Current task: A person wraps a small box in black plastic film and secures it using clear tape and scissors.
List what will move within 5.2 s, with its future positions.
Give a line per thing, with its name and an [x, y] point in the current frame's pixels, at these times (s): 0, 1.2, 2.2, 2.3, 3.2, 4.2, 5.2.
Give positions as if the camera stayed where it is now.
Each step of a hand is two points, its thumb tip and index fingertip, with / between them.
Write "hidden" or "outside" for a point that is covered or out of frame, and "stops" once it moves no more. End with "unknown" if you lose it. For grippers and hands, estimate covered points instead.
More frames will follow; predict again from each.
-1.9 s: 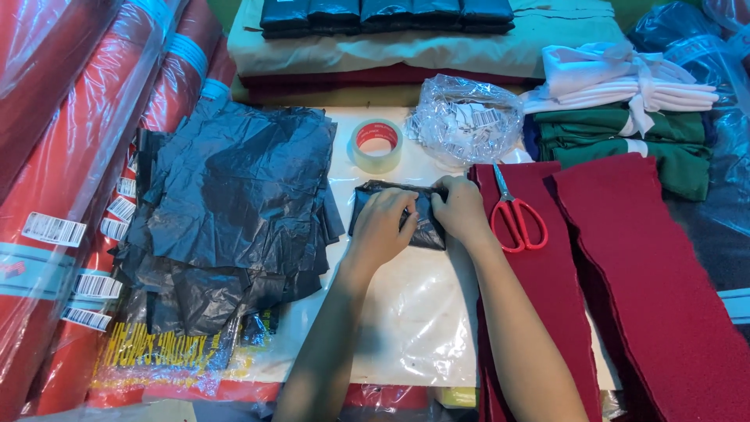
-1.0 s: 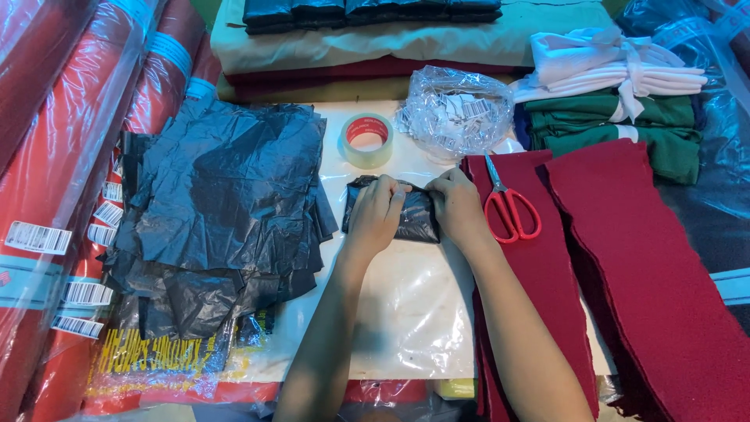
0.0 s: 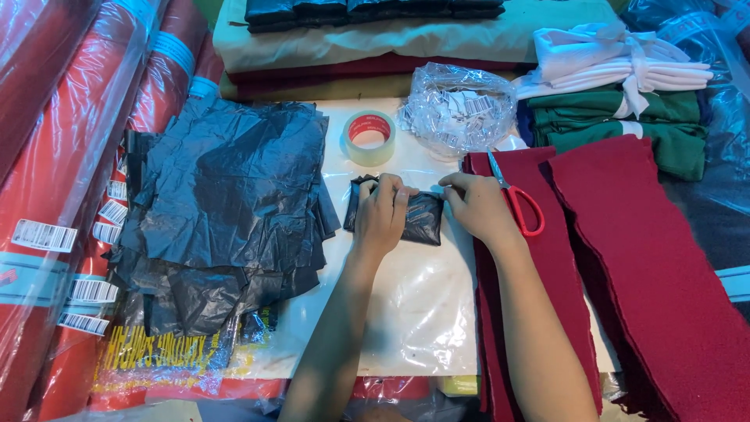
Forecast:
small box wrapped in black plastic: [401, 212] [399, 215] [399, 215] [399, 215] [403, 191] [408, 192] [418, 220]
left hand: [401, 187]/[400, 197] [409, 202]/[410, 183] [409, 188]/[416, 178] [419, 193]/[420, 197] [378, 180]/[347, 163] [401, 186]/[364, 158] [381, 198]/[392, 190]
right hand: [450, 187]/[439, 183] [430, 174]/[429, 170] [430, 214]/[424, 210] [432, 208]/[426, 205] [443, 168]/[448, 157] [450, 153]/[445, 148] [405, 197]/[398, 192]

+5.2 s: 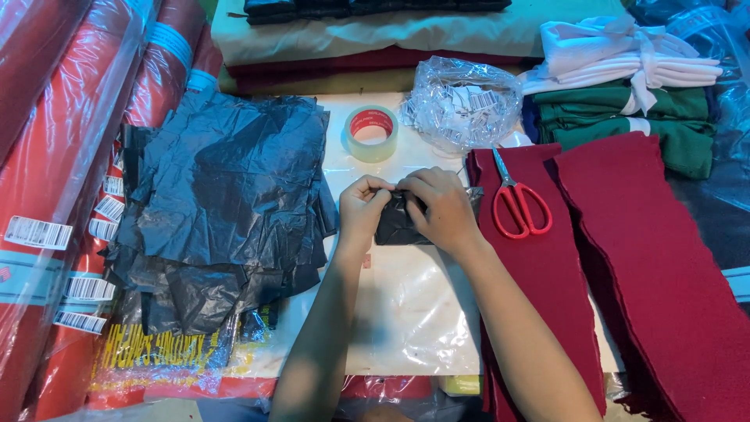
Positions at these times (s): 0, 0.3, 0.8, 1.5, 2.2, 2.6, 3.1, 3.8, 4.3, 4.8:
small box wrapped in black plastic: [420, 216] [418, 218] [423, 216] [414, 197] [406, 205] [414, 205] [419, 210] [407, 211] stops
roll of clear tape: [371, 134] [371, 134] [371, 134] [371, 134] [371, 134] [371, 134] [371, 134] [371, 134] [378, 137] [393, 128]
red-handled scissors: [512, 193] [512, 193] [512, 193] [512, 193] [512, 193] [512, 193] [512, 193] [513, 187] [510, 188] [416, 199]
left hand: [382, 193]/[394, 186] [383, 192]/[392, 187] [394, 177]/[404, 176] [381, 182]/[384, 173] [380, 195]/[375, 180] [372, 197]/[379, 178] [372, 193]/[378, 194] [349, 162]/[343, 142] [361, 157]/[363, 155] [368, 154]/[371, 155]
right hand: [407, 193]/[400, 187] [401, 192]/[395, 189] [405, 184]/[403, 186] [402, 199]/[396, 193] [390, 148]/[383, 141] [451, 162]/[442, 157] [489, 162]/[491, 152] [505, 190]/[509, 180] [511, 201]/[516, 187] [420, 204]/[401, 190]

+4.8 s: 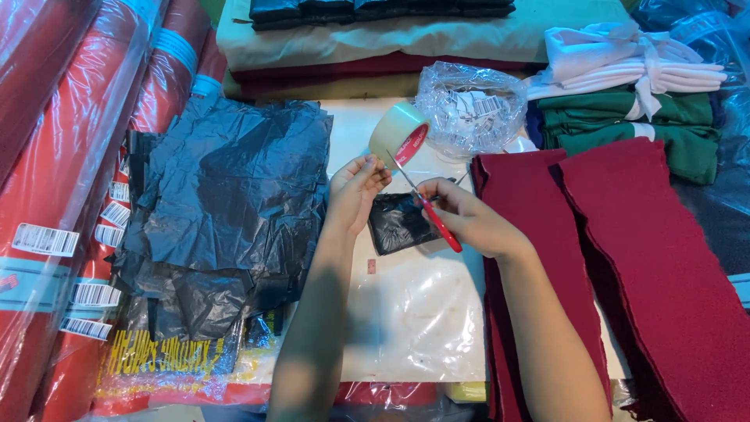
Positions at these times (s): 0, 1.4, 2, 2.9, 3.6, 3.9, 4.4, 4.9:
roll of clear tape: [400, 134] [416, 150] [408, 145] [414, 148] [382, 129] stops
red-handled scissors: [427, 207] [432, 192] [449, 206] [422, 194] [509, 195] stops
left hand: [374, 159]/[377, 160] [387, 169]/[394, 176] [379, 164]/[383, 165] [382, 165]/[385, 166] [375, 161]/[376, 161] [399, 177]/[401, 175] [378, 182]/[380, 151] [379, 192]/[385, 190]
right hand: [427, 210]/[408, 196] [420, 188]/[414, 191] [438, 205]/[434, 217] [413, 190]/[410, 203] [509, 204]/[510, 193] [413, 181]/[413, 172] [430, 167]/[428, 174] [412, 171]/[413, 172]

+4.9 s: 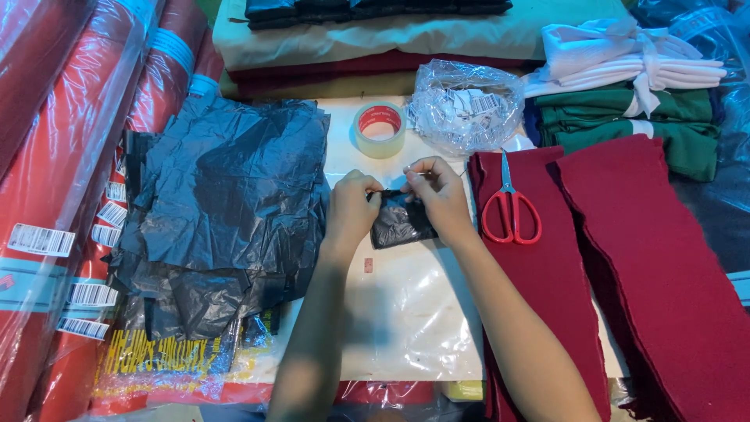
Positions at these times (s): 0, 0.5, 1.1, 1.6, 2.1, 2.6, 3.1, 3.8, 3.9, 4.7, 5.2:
small box wrapped in black plastic: [412, 218] [410, 215] [409, 215] [414, 217] [411, 219] [414, 221] [413, 223] [410, 196] [411, 198] [406, 193] [411, 162]
left hand: [376, 192]/[381, 190] [381, 195]/[387, 194] [381, 196]/[386, 194] [380, 201]/[373, 185] [379, 198]/[382, 194] [384, 201]/[383, 196] [390, 199]/[388, 191] [393, 178]/[379, 165] [392, 177]/[380, 164] [355, 161]/[356, 160] [382, 165]/[397, 145]
right hand: [408, 172]/[409, 173] [411, 174]/[409, 177] [395, 181]/[401, 187] [392, 191]/[404, 192] [384, 192]/[401, 197] [414, 184]/[422, 183] [424, 192]/[430, 183] [431, 173]/[443, 161] [431, 174]/[446, 160] [432, 164]/[432, 176] [392, 203]/[405, 187]

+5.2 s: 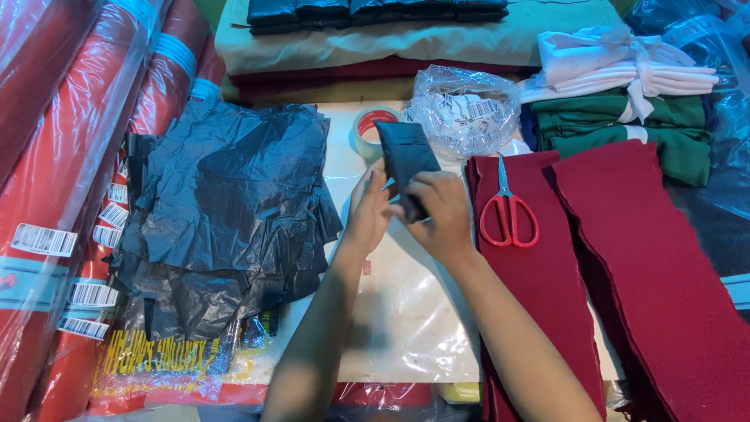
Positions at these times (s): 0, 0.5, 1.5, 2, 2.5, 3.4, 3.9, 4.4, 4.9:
small box wrapped in black plastic: [409, 164] [416, 180] [422, 154] [390, 174] [407, 169] [395, 180] [399, 196] [399, 197] [399, 203]
left hand: [380, 167]/[396, 148] [395, 179]/[398, 158] [346, 165]/[368, 154] [364, 183]/[368, 164] [366, 162]/[358, 149] [352, 163]/[341, 150] [347, 167]/[364, 189] [342, 165]/[366, 195] [373, 175]/[365, 160]
right hand: [390, 204]/[403, 189] [434, 168]/[428, 161] [433, 183]/[432, 174] [443, 167]/[462, 139] [452, 161]/[443, 161] [442, 166]/[435, 167] [444, 169]/[432, 171] [448, 168]/[431, 176] [427, 181]/[435, 160]

